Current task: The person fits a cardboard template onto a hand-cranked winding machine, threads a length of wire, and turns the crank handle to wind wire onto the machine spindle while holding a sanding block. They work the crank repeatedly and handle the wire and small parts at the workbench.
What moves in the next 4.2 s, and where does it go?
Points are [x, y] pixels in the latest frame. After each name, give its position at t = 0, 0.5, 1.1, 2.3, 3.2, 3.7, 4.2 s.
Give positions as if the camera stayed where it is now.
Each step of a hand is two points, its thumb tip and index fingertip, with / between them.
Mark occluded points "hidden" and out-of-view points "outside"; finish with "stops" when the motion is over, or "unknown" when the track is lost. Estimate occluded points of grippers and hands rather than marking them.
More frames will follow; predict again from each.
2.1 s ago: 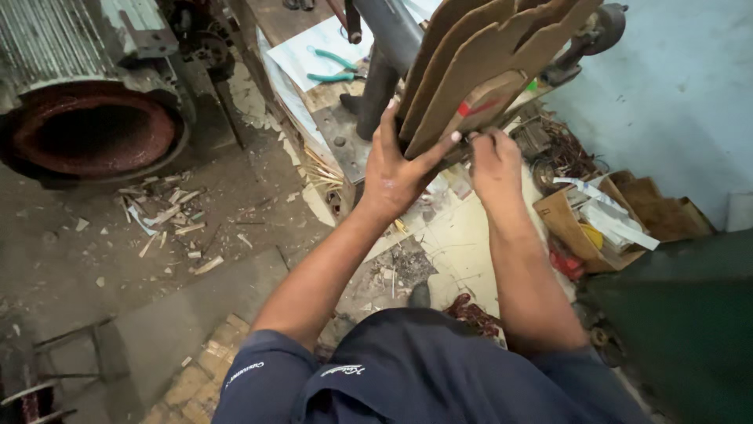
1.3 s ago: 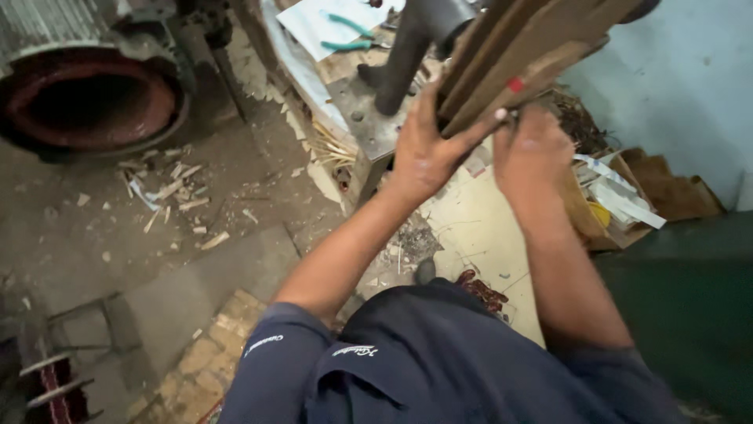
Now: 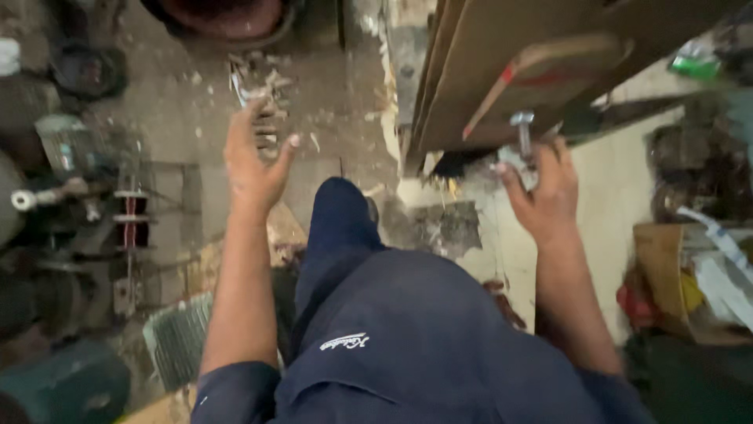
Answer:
open-ended steel wrench: hidden [508, 102] [503, 68] [466, 212] [452, 180] [434, 164] [439, 157]
left hand: [295, 139]/[264, 99] outside outside outside outside outside outside
right hand: [502, 165]/[523, 148] [580, 161]/[602, 156] [494, 111]/[529, 104] [388, 235]/[406, 225] [391, 169]/[411, 157] [382, 161]/[397, 156] [361, 143]/[385, 161]

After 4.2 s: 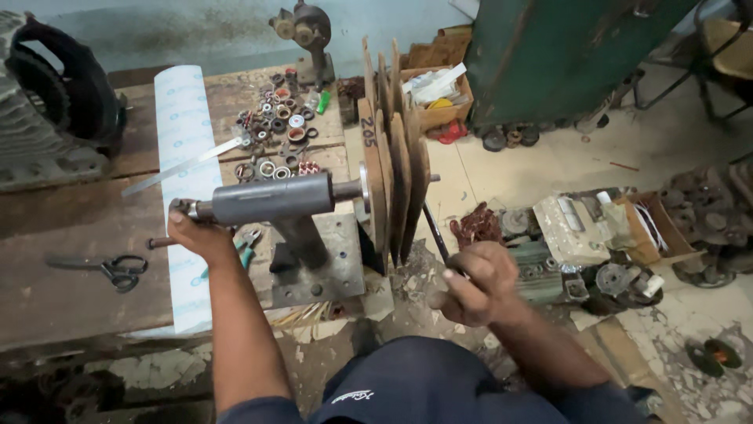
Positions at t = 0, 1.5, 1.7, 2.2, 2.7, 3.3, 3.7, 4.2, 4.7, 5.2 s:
stacked brown coil template marked 205: [393, 165] [393, 165] [393, 165] [393, 168] [394, 178] [405, 190] [413, 194] [416, 171] [432, 156] [424, 157]
metal crank with reddish handle: [174, 230] [171, 237] [169, 235] [167, 240] [165, 243] [160, 249] [164, 244] [171, 236] [180, 229] [177, 230]
open-ended steel wrench: [437, 236] [441, 205] [435, 174] [417, 118] [415, 119] hidden hidden hidden hidden hidden
left hand: [163, 214]/[184, 197] [160, 245]/[187, 224] [167, 243]/[193, 224] [157, 249]/[185, 232] [154, 246]/[180, 230] [154, 260]/[183, 237] [159, 250]/[190, 236] [175, 233]/[197, 235] [181, 225]/[209, 221] [174, 214]/[204, 208]
right hand: [429, 300]/[447, 275] [448, 265]/[442, 242] [448, 230]/[446, 202] [402, 26]/[399, 40] [396, 25]/[391, 51] [386, 92]/[391, 110] [401, 143]/[393, 133] [400, 121]/[393, 123] [450, 169]/[443, 164] [402, 218]/[401, 211]

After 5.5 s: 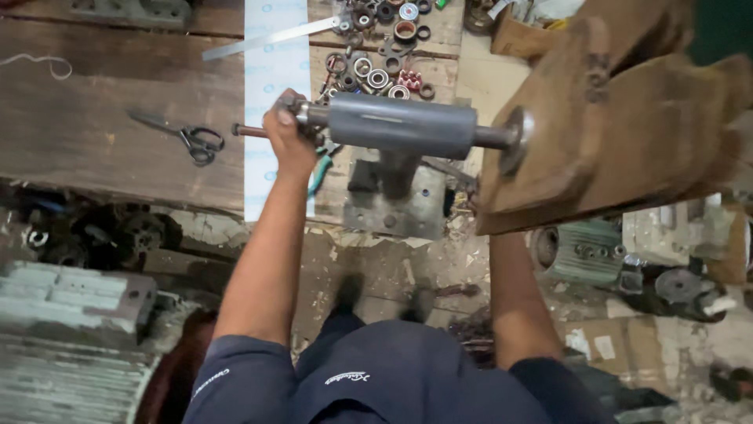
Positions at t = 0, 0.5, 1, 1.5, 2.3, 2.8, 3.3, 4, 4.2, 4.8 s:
metal crank with reddish handle: [268, 124] [278, 128] [305, 136] stops
open-ended steel wrench: [454, 175] [369, 147] hidden hidden hidden hidden hidden hidden hidden hidden
length of copper wire: hidden hidden hidden hidden [473, 306] [443, 267] [435, 296] [474, 326] [488, 320] [514, 325]
left hand: [282, 114]/[304, 117] [323, 116]/[330, 120] [348, 281]/[360, 244] [383, 377]/[387, 357] [441, 264]/[432, 260] [454, 262]/[455, 265] [440, 291]/[436, 290] [511, 288]/[507, 294] [537, 266]/[534, 280] [565, 298]/[570, 296]
right hand: [487, 157]/[496, 141] [429, 139]/[440, 128] [419, 374]/[424, 375] outside [458, 283]/[462, 282] [447, 257]/[449, 256] [440, 294]/[445, 292] [433, 342]/[452, 339] [447, 350]/[457, 346] [472, 379]/[487, 363]

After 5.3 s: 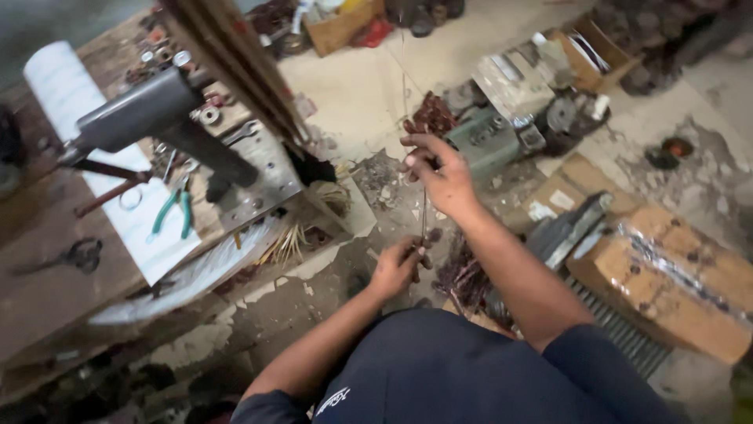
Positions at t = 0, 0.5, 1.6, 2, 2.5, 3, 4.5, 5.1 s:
length of copper wire: [424, 212] [397, 195] [339, 163] [332, 160] [330, 160] [328, 162] [296, 193] [308, 207]
left hand: [421, 251]/[424, 245] [407, 260]/[411, 253] [324, 137]/[310, 128] [318, 136]/[304, 112] [311, 133]/[302, 111] [303, 129]/[297, 124] [275, 180]/[268, 168] [267, 171]/[267, 168]
right hand: [409, 161]/[405, 142] [376, 139]/[366, 129] [356, 185]/[345, 181] [349, 186]/[339, 183] [348, 184]/[338, 179] [352, 186]/[338, 181] [312, 192]/[306, 196] [338, 221]/[339, 224]

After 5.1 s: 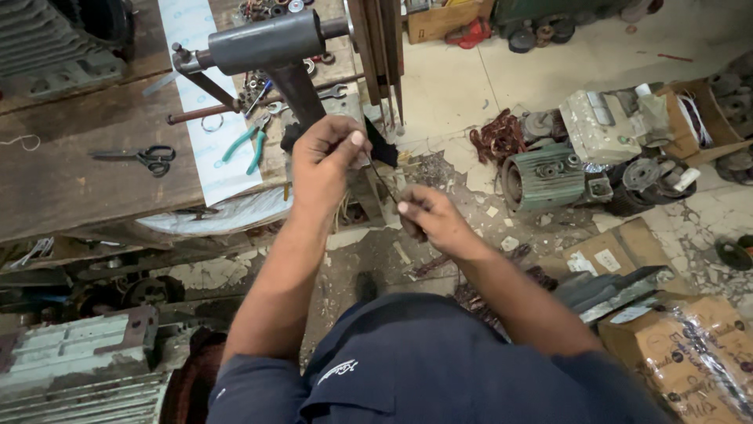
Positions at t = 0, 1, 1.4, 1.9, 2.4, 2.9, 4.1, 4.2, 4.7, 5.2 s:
length of copper wire: [382, 183] [379, 180] [409, 196] [421, 200] [417, 183] [414, 201] [414, 219] [412, 218] [405, 220] [409, 206]
left hand: [358, 135]/[359, 132] [314, 127]/[318, 125] [381, 191]/[389, 176] [408, 204]/[409, 212] [406, 178]/[408, 183] [400, 203]/[407, 217] [388, 215]/[401, 218] [390, 217]/[406, 219] [391, 207]/[394, 222] [390, 194]/[401, 202]
right hand: [401, 205]/[399, 208] [422, 211]/[420, 205] [427, 209]/[426, 203] [434, 207]/[429, 201] [430, 195]/[428, 189] [425, 202]/[423, 197] [428, 216]/[418, 212] [425, 217]/[417, 215] [415, 226]/[410, 222] [421, 212]/[415, 204]

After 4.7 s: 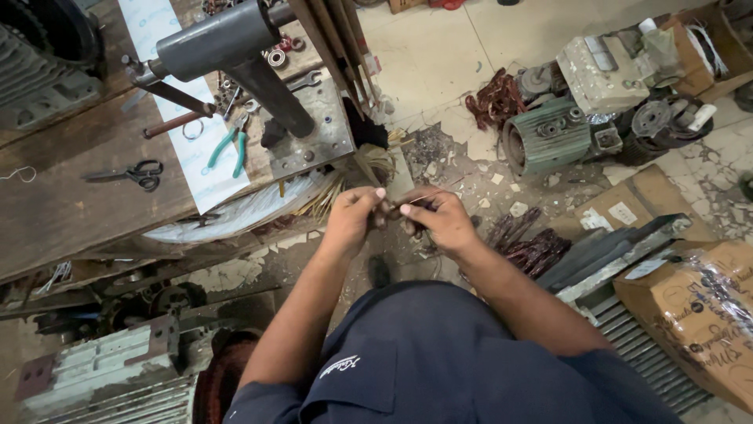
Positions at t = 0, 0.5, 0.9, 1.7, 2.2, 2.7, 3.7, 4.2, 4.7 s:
length of copper wire: [395, 204] [397, 189] [395, 187] [397, 179] [401, 172] [400, 171] [406, 178] [404, 171] [399, 164]
left hand: [379, 192]/[384, 207] [374, 180]/[387, 186] [381, 173]/[374, 189] [387, 165]/[380, 182] [376, 160]/[381, 168] [375, 162]/[384, 166] [394, 174]/[399, 190] [379, 166]/[393, 168] [375, 168]/[384, 160]
right hand: [406, 209]/[401, 205] [411, 193]/[403, 186] [405, 190]/[398, 186] [409, 183]/[404, 176] [417, 170]/[412, 168] [416, 171]/[413, 171] [421, 179]/[418, 176] [417, 171]/[414, 179] [414, 163]/[410, 174]

